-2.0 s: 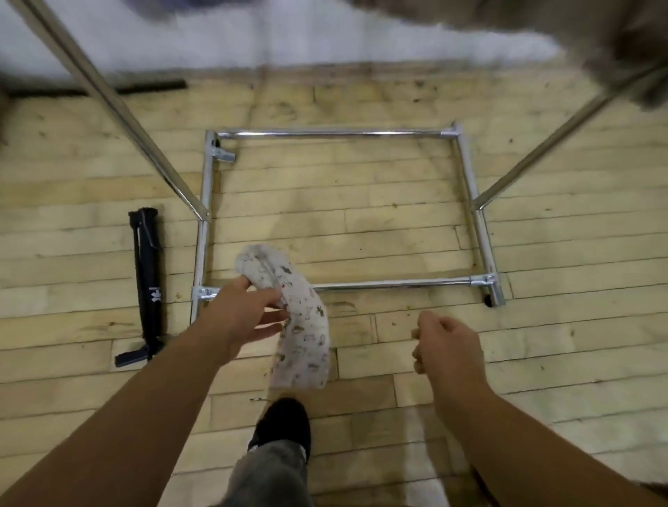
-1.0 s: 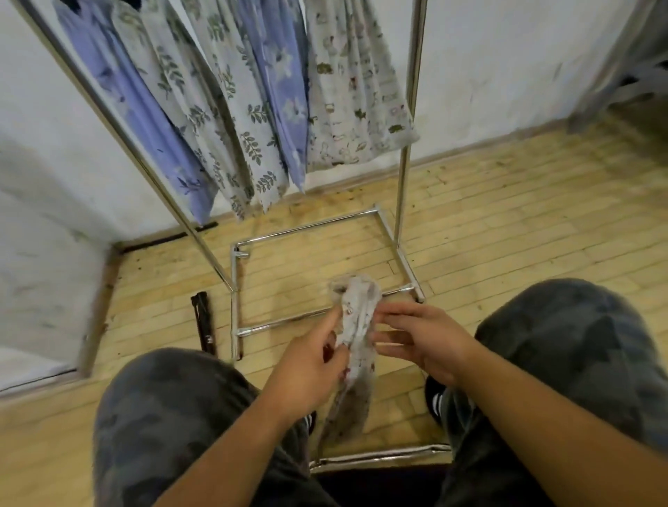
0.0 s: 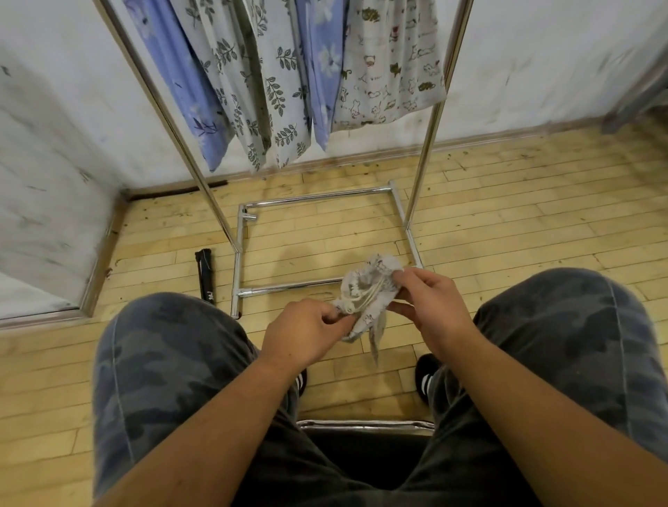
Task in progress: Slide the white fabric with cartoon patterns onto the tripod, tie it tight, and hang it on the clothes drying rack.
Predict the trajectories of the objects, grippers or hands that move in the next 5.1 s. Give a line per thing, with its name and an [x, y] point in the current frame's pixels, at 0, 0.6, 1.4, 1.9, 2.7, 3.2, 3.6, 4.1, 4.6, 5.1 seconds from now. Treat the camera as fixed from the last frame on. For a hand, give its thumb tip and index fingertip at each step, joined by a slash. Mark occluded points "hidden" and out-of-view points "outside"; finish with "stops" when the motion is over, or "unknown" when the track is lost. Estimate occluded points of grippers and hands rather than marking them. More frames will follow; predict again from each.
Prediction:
white cartoon-print drawstring bag: [371, 298] [362, 303] [353, 306] [355, 307] [345, 293] [299, 262] [271, 271] [265, 293] [262, 294] [270, 287]
left hand: [354, 315]/[333, 336] [344, 319]/[320, 277] [334, 311]/[335, 253] [335, 312]/[345, 259] [305, 289]/[323, 244] [215, 230]/[234, 211] [190, 296]/[194, 288] [209, 328]/[200, 321] [216, 319]/[202, 320] [214, 315]/[208, 319]
right hand: [394, 275]/[381, 281] [408, 279]/[401, 287] [393, 287]/[372, 289] [382, 315]/[360, 282] [379, 263]/[371, 276] [330, 220]/[327, 235] [291, 250]/[291, 252] [285, 284]/[284, 284] [269, 283]/[284, 289] [289, 279]/[287, 276]

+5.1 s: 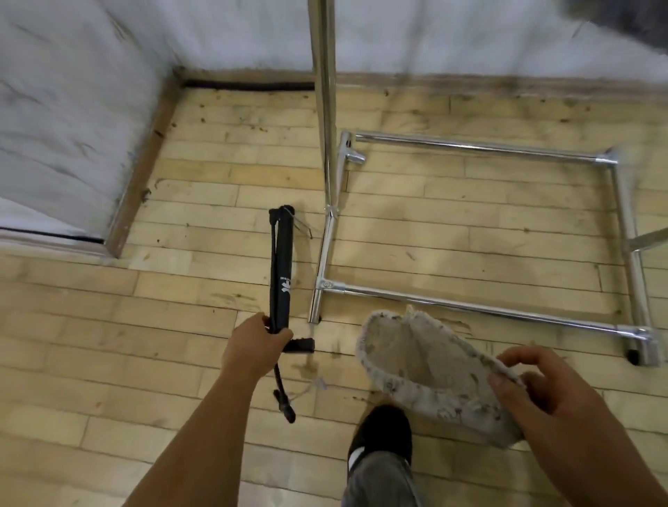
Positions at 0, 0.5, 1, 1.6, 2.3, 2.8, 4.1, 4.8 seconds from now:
white cartoon-print drawstring bag: [436, 374] outside hidden hidden hidden hidden hidden hidden
black tripod-like hand pump: [282, 277] [312, 351] hidden hidden hidden hidden hidden hidden
left hand: [288, 329]/[277, 329] [265, 434]/[258, 409] outside/[381, 505] outside unknown
right hand: [488, 376]/[488, 370] outside unknown

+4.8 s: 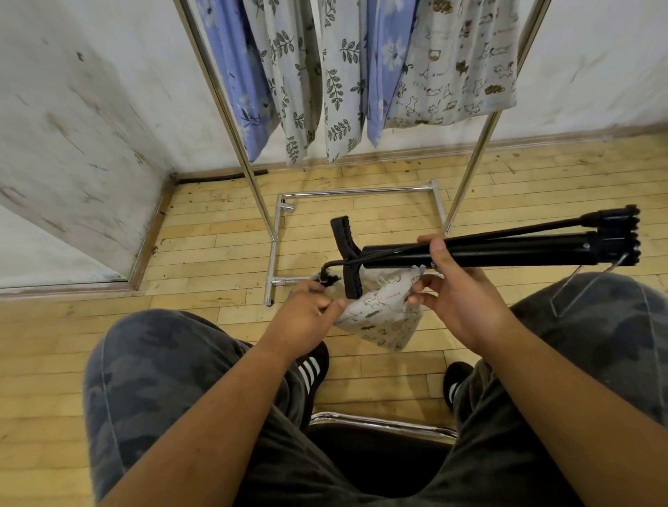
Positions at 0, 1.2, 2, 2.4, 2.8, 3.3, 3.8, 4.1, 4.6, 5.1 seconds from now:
white cartoon-print drawstring bag: [381, 308] [387, 329] [373, 319] [375, 317] [357, 301] [355, 291] [359, 303] [369, 319] [371, 327] [366, 327]
black tripod-like hand pump: [485, 251] [465, 253] [472, 246] [464, 252] [447, 260] [444, 259] [424, 282] [418, 291] [409, 281] [407, 287]
left hand: [342, 298]/[336, 321] [337, 302]/[334, 319] [333, 298]/[338, 319] [324, 308]/[328, 318] [317, 315]/[320, 311] [327, 312]/[329, 281] [329, 312]/[338, 277] [329, 318]/[345, 288] [328, 299]/[320, 254] [340, 292]/[332, 307]
right hand: [432, 239]/[411, 242] [408, 263]/[397, 260] [428, 250]/[408, 254] [414, 256]/[398, 258] [393, 269]/[384, 271] [391, 281]/[384, 281] [379, 302]/[376, 287] [380, 312]/[385, 309] [384, 311]/[388, 294] [382, 315]/[383, 298]

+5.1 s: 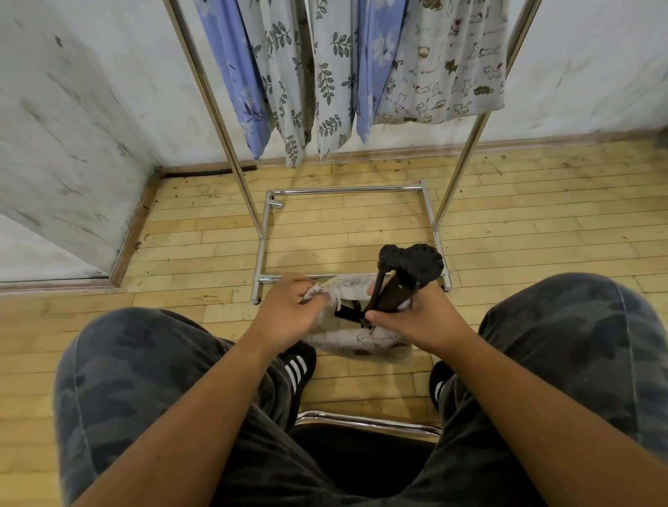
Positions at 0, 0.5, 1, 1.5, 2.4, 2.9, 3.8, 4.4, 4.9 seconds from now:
white cartoon-print drawstring bag: [353, 326] [349, 344] [350, 342] [360, 330] [346, 332] [351, 335] [361, 335] [356, 312] [364, 304]
black tripod-like hand pump: [395, 286] [387, 288] [360, 285] [347, 286] [365, 298] [370, 305] [339, 317] [347, 311] [336, 306]
left hand: [327, 291]/[319, 306] [364, 328]/[369, 287] [359, 316]/[363, 290] [331, 308]/[343, 295] [334, 296]/[331, 282] [336, 291]/[336, 302] [336, 293]/[308, 298] [339, 296]/[322, 295] [355, 312]/[350, 280]
right hand: [369, 314]/[370, 297] [362, 318]/[359, 296] [363, 312]/[352, 287] [374, 312]/[365, 260] [365, 309]/[362, 276] [366, 320]/[363, 286] [397, 307]/[394, 295] [384, 298]/[377, 299] [380, 289]/[379, 303]

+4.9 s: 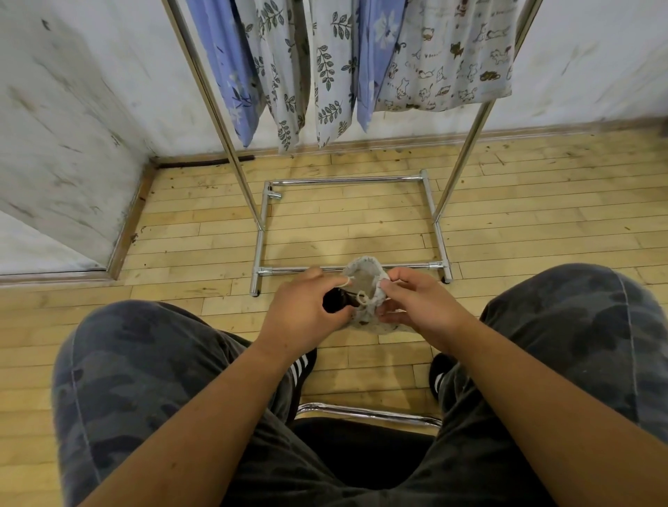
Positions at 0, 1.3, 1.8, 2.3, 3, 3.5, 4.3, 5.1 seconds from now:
white cartoon-print drawstring bag: [365, 298] [365, 310] [354, 317] [338, 320] [354, 321] [355, 331] [354, 339] [361, 344]
black tripod-like hand pump: [336, 300] [338, 301] [345, 313] [339, 312] [348, 309] [352, 313] [359, 319] [367, 325]
left hand: [356, 306]/[351, 274] [355, 302]/[355, 292] [351, 286]/[354, 298] [341, 270]/[343, 292] [355, 282]/[357, 283] [362, 288]/[369, 288] [371, 285]/[371, 305] [385, 263]/[378, 298]
right hand: [381, 283]/[380, 297] [374, 285]/[368, 294] [355, 322]/[361, 296] [355, 303]/[353, 299] [365, 294]/[362, 305] [362, 296]/[344, 280] [362, 296]/[350, 289] [365, 308]/[355, 299]

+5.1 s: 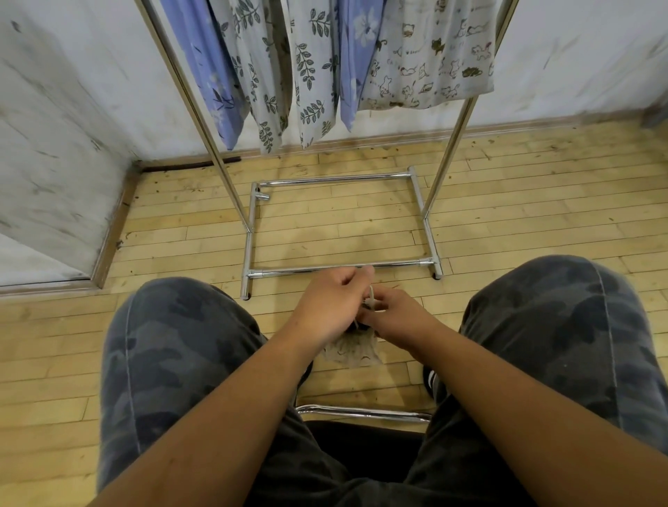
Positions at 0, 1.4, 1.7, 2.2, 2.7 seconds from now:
white cartoon-print drawstring bag: [352, 345] [503, 167] [588, 53] outside outside
black tripod-like hand pump: [357, 326] [490, 94] outside outside outside
left hand: [373, 263]/[367, 299] outside/[496, 32] outside outside outside
right hand: [355, 308]/[345, 299] [515, 21]/[490, 54] outside outside outside

